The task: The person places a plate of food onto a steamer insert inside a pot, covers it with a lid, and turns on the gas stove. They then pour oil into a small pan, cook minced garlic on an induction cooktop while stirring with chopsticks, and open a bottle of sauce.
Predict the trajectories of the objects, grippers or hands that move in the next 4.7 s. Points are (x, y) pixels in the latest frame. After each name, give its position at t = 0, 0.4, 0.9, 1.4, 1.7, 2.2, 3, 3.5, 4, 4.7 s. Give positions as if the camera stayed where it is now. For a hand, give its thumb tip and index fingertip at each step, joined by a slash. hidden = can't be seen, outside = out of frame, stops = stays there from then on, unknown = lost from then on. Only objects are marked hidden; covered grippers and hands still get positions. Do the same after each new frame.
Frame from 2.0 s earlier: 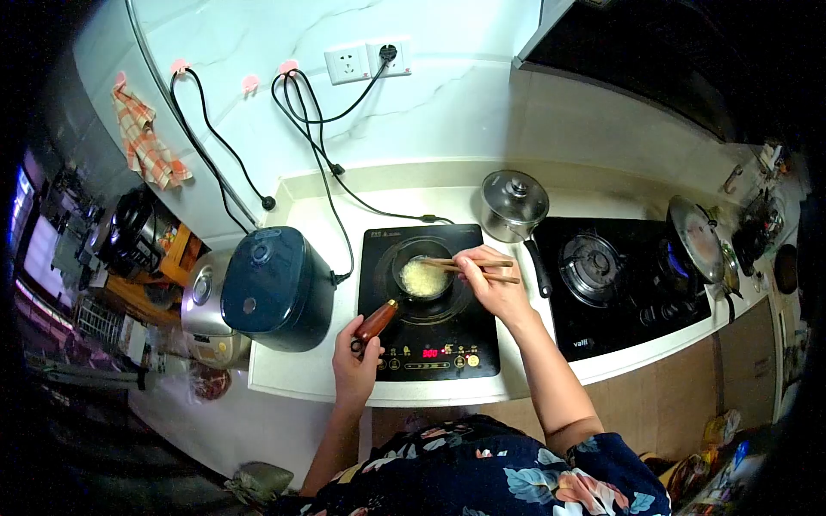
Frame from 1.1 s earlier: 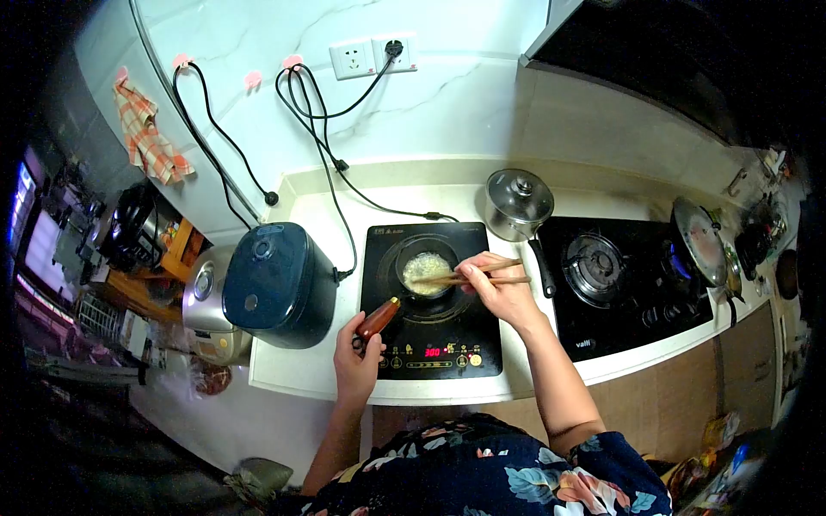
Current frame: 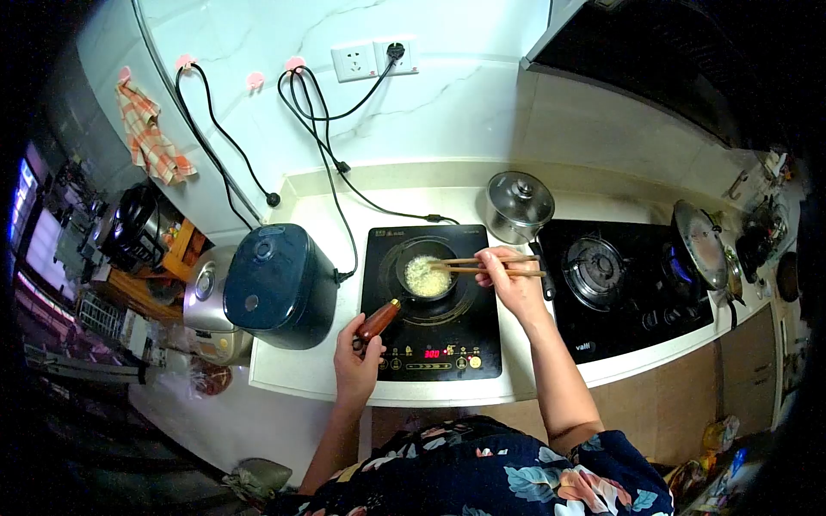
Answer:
pair of wooden chopsticks: (483, 266) (471, 278) (469, 274) (474, 269) (471, 277) (479, 273) (482, 276) (480, 272) (497, 270) (511, 286)
small black pan with wooden handle: (422, 277) (421, 278) (421, 278) (422, 277) (422, 278) (422, 279) (422, 278) (422, 278) (424, 277) (439, 280)
right hand: (486, 254)/(480, 258) (470, 263)/(463, 273) (467, 262)/(462, 269) (471, 257)/(468, 262) (470, 261)/(464, 271) (474, 264)/(472, 267) (476, 273)/(474, 272) (478, 263)/(472, 266) (495, 253)/(491, 265) (504, 278)/(499, 277)

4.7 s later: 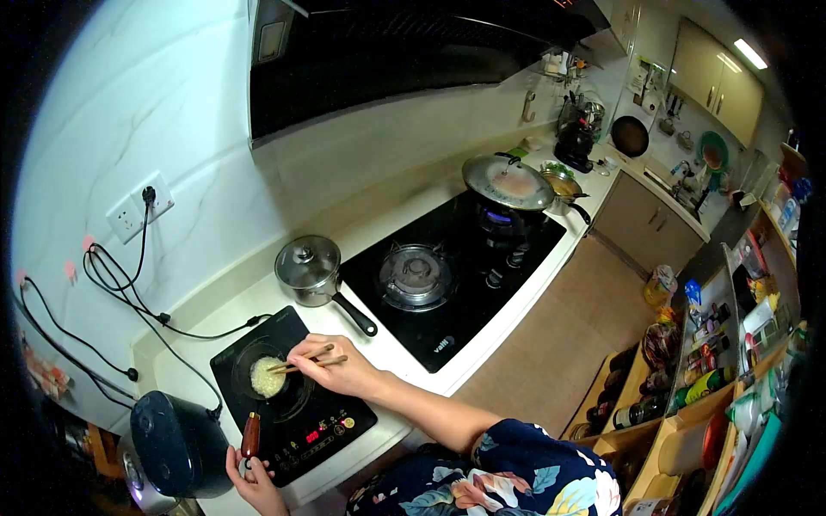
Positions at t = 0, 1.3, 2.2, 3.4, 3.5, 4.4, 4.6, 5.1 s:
pair of wooden chopsticks: (307, 361) (330, 369) (338, 387) (350, 408) (347, 413) (348, 435) (353, 432) (353, 408)
left hand: (252, 459)/(229, 448) (251, 456)/(233, 444) (248, 465)/(229, 448) (366, 446)/(376, 413) (361, 450)/(370, 416) (373, 441)/(384, 415) (382, 440)/(388, 414) (384, 447)/(370, 419)
right hand: (295, 359)/(295, 359) (329, 361)/(322, 360) (359, 378)/(342, 376) (386, 388)/(352, 400) (379, 394)/(347, 405) (385, 414)/(351, 423) (389, 413)/(355, 421) (394, 391)/(360, 397)

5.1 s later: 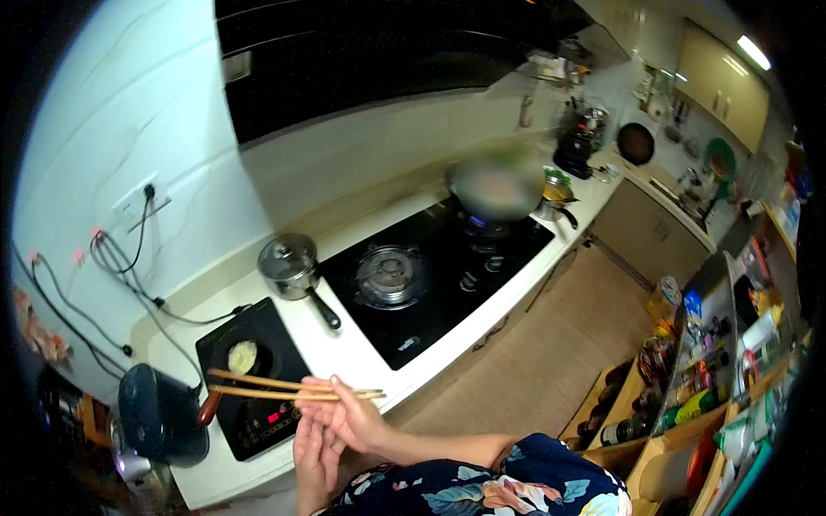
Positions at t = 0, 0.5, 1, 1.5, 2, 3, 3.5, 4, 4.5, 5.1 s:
pair of wooden chopsticks: (296, 388) (311, 333) (262, 341) (254, 343) (256, 340) (250, 359) (243, 359) (251, 362) (241, 356) (242, 360)
left hand: (316, 428)/(314, 402) (212, 439)/(208, 433) (215, 414)/(202, 407) (221, 417)/(208, 411) (221, 417)/(207, 409) (222, 418)/(207, 409) stops
right hand: (335, 377)/(304, 380) (340, 313)/(324, 321) (253, 338)/(255, 336) (246, 336)/(250, 339) (247, 331)/(252, 335) (241, 355)/(244, 356) (236, 361)/(238, 358) (241, 361)/(244, 360) (233, 355)/(236, 354) (231, 357)/(235, 357)

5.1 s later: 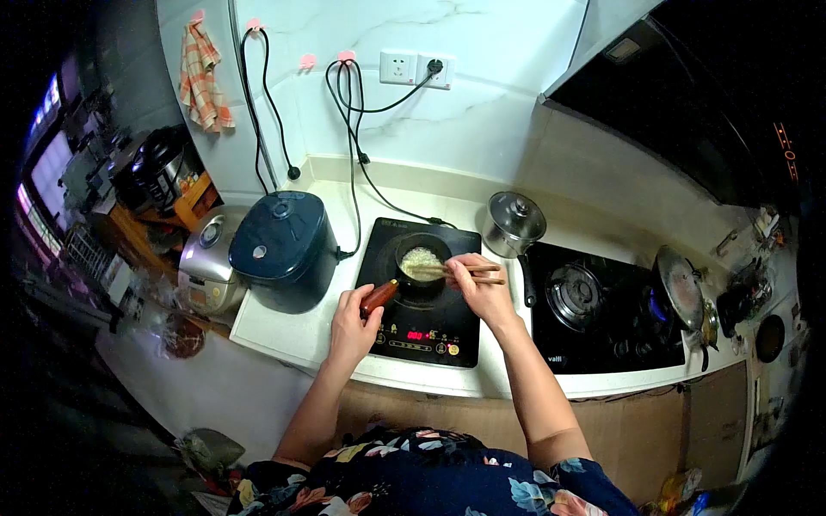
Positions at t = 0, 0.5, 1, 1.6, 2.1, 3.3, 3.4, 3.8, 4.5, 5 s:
right hand: (454, 263)/(451, 264) (458, 260)/(454, 264) (457, 262)/(452, 267) (463, 255)/(457, 260) (462, 263)/(456, 268) (460, 256)/(457, 259) (469, 251)/(465, 256) (462, 251)/(457, 257) (460, 259)/(457, 261) (473, 253)/(469, 257)

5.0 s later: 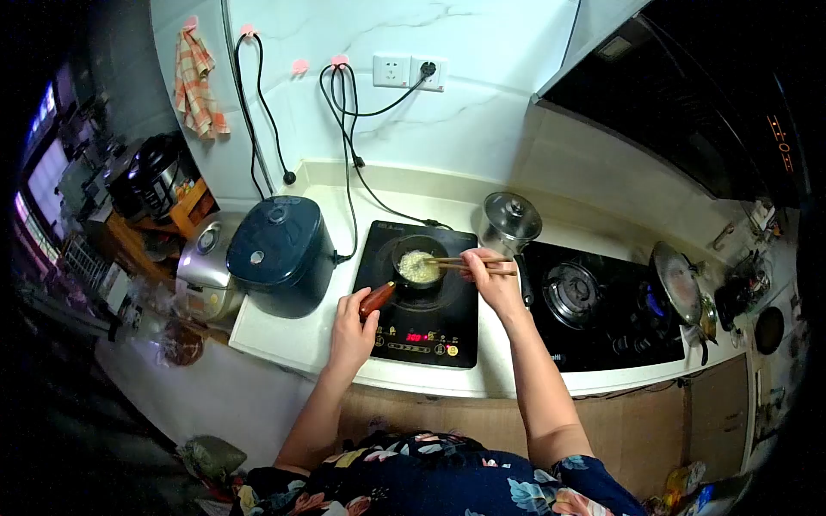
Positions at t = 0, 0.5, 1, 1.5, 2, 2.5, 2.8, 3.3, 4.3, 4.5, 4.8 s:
pair of wooden chopsticks: (470, 264) (457, 264) (463, 265) (463, 275) (474, 269) (483, 281) (487, 282) (492, 285) (536, 298) (531, 306) (453, 330)
left hand: (375, 312)/(366, 290) (377, 313)/(367, 289) (373, 313)/(364, 291) (376, 314)/(366, 289) (378, 316)/(367, 290) (375, 313)/(365, 291) (377, 312)/(369, 291) (375, 312)/(368, 291) (375, 312)/(368, 290) (373, 316)/(368, 297) (476, 383)/(484, 344)
right hand: (469, 254)/(465, 257) (461, 253)/(456, 257) (464, 257)/(460, 260) (462, 265)/(458, 266) (471, 260)/(468, 262) (482, 270)/(478, 273) (494, 268)/(486, 274) (500, 274)/(491, 278) (574, 300)/(554, 296) (577, 325)/(561, 320) (503, 364)/(490, 356)

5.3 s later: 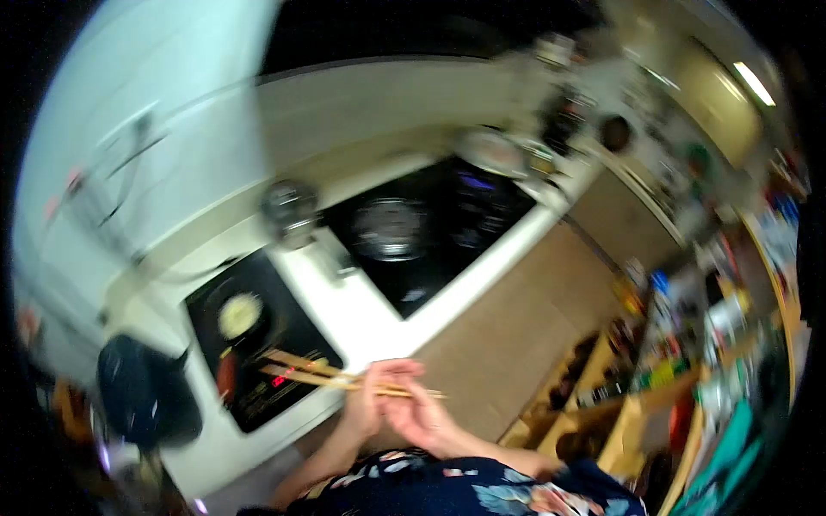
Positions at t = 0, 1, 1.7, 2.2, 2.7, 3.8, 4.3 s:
pair of wooden chopsticks: (351, 379) (404, 285) (273, 367) (266, 374) (288, 357) (311, 359) (342, 339)
left hand: (371, 363)/(407, 364) (207, 388)/(194, 378) (244, 350)/(272, 313) (229, 361)/(244, 330) (241, 351)/(258, 327) (262, 355)/(277, 323) (308, 324)/(331, 287)
right hand: (407, 379)/(389, 379) (446, 271)/(426, 275) (317, 334)/(292, 351) (484, 232)/(478, 234) (497, 221)/(502, 214) (412, 293)/(403, 275) (376, 327)/(354, 334)

